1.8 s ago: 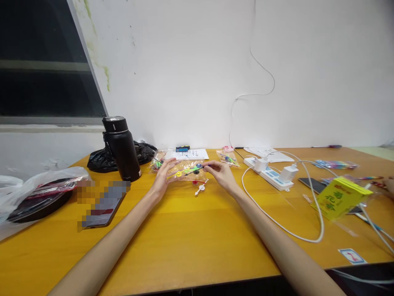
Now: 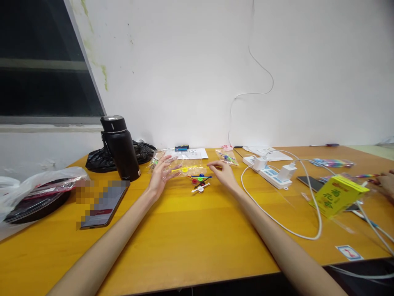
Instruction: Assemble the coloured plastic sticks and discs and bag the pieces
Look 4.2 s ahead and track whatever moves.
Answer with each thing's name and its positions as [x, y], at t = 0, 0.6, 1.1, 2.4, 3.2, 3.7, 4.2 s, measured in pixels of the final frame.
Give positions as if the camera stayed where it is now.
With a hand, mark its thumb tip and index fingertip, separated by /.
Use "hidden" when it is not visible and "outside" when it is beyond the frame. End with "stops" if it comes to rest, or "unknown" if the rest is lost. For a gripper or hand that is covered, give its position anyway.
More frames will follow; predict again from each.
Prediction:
clear plastic bag: [183, 169] [183, 168] [177, 165] [185, 169] [182, 176] [176, 182] [160, 180]
yellow stick with disc: [185, 170] [191, 169] [197, 178] stops
left hand: [171, 163]/[171, 156] [173, 165]/[172, 157] [166, 162]/[164, 156] [175, 165]/[175, 155] [179, 193]/[181, 158] [170, 194]/[176, 162] [151, 193]/[159, 164]
right hand: [208, 166]/[206, 167] [202, 167]/[200, 168] [205, 172]/[205, 175] [205, 166]/[202, 166] [194, 179]/[192, 166] [191, 182]/[187, 169] [200, 167]/[196, 158]

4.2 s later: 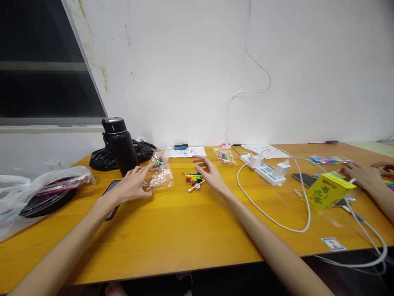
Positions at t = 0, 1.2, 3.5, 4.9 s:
left hand: [151, 191]/[157, 164] [145, 193]/[158, 174] unknown
right hand: [196, 165]/[193, 157] [258, 215]/[254, 217] unknown

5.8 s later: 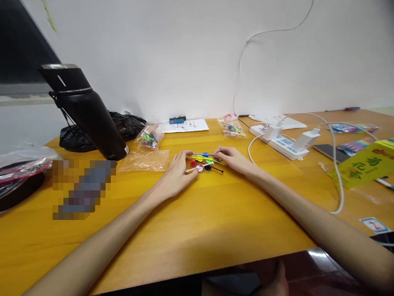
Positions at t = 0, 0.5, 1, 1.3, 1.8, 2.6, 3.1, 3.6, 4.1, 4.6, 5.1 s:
blue plastic stick: [204, 155] [202, 152] [196, 148] [193, 150] [203, 157] [204, 162] [204, 158] [207, 155] [209, 149] [204, 146] hidden
blue plastic disc: [205, 155] [204, 153] [197, 150] [193, 152] [200, 157] [202, 161] [203, 162] [199, 165] [196, 157] stops
left hand: [199, 168]/[195, 155] [196, 166]/[193, 153] [199, 158]/[198, 146] [199, 157]/[199, 150] [203, 162]/[203, 161] [207, 168]/[205, 168] [211, 171]/[209, 171] [206, 171]/[206, 171] [201, 164]/[201, 160] stops
right hand: [215, 154]/[215, 159] [213, 154]/[213, 159] [210, 155]/[208, 157] [206, 164]/[203, 161] [206, 163]/[194, 148] [209, 169]/[197, 163] [209, 165]/[206, 170] [212, 162]/[209, 164] [214, 153]/[207, 152] [207, 147]/[204, 147] [202, 147]/[198, 146]

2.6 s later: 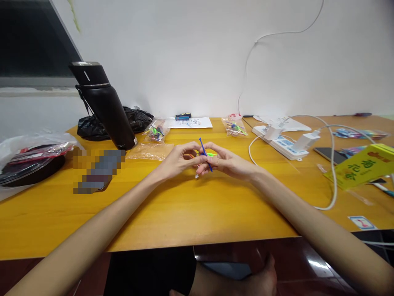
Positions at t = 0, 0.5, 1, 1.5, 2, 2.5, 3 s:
blue plastic stick: [206, 155] [206, 152] [209, 149] [210, 144] [207, 143] hidden hidden
left hand: [207, 158]/[206, 159] [210, 160]/[209, 162] [206, 161]/[207, 161] [202, 155]/[203, 152] [203, 158]/[203, 155] [202, 156]/[203, 153] [198, 146]/[198, 145]
right hand: [208, 159]/[199, 154] [209, 156]/[207, 160] [212, 153]/[210, 156] [215, 146]/[208, 146] [210, 143]/[207, 143] [204, 143]/[201, 142] [199, 154]/[195, 146]

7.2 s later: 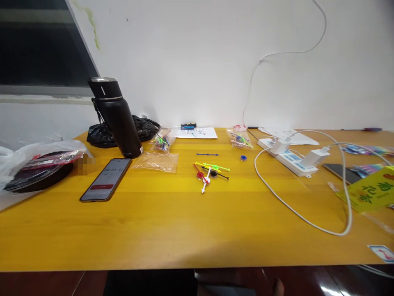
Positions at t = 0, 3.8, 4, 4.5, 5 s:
green plastic stick: [216, 168] [216, 168] [216, 168] [208, 166] [214, 151]
green plastic disc: [215, 168] [215, 168] [215, 168] [211, 167] [216, 154]

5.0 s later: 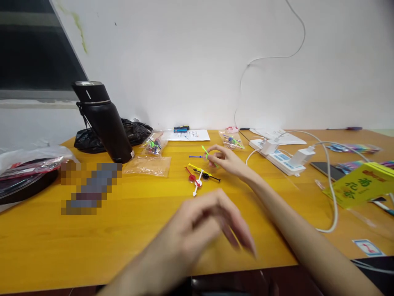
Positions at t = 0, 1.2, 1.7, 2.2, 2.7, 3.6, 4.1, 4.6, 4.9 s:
green plastic stick: [207, 153] [196, 160] [202, 160] [200, 158] [197, 158] [197, 159] [197, 157] [200, 158] [197, 158]
green plastic disc: [209, 156] [196, 165] [190, 166] [187, 156] [189, 158] stops
left hand: [222, 201]/[234, 215] [199, 162]/[201, 161] [194, 164]/[192, 169] [191, 159]/[190, 159] [192, 160]/[191, 159] [193, 161]/[193, 160] stops
right hand: [209, 158]/[207, 156] [202, 160]/[197, 156] [203, 157]/[200, 161] [204, 159]/[204, 159] [200, 157]/[198, 155] [206, 156]/[204, 156] [206, 156]/[205, 158] [202, 157]/[201, 156] [202, 157]/[199, 156]

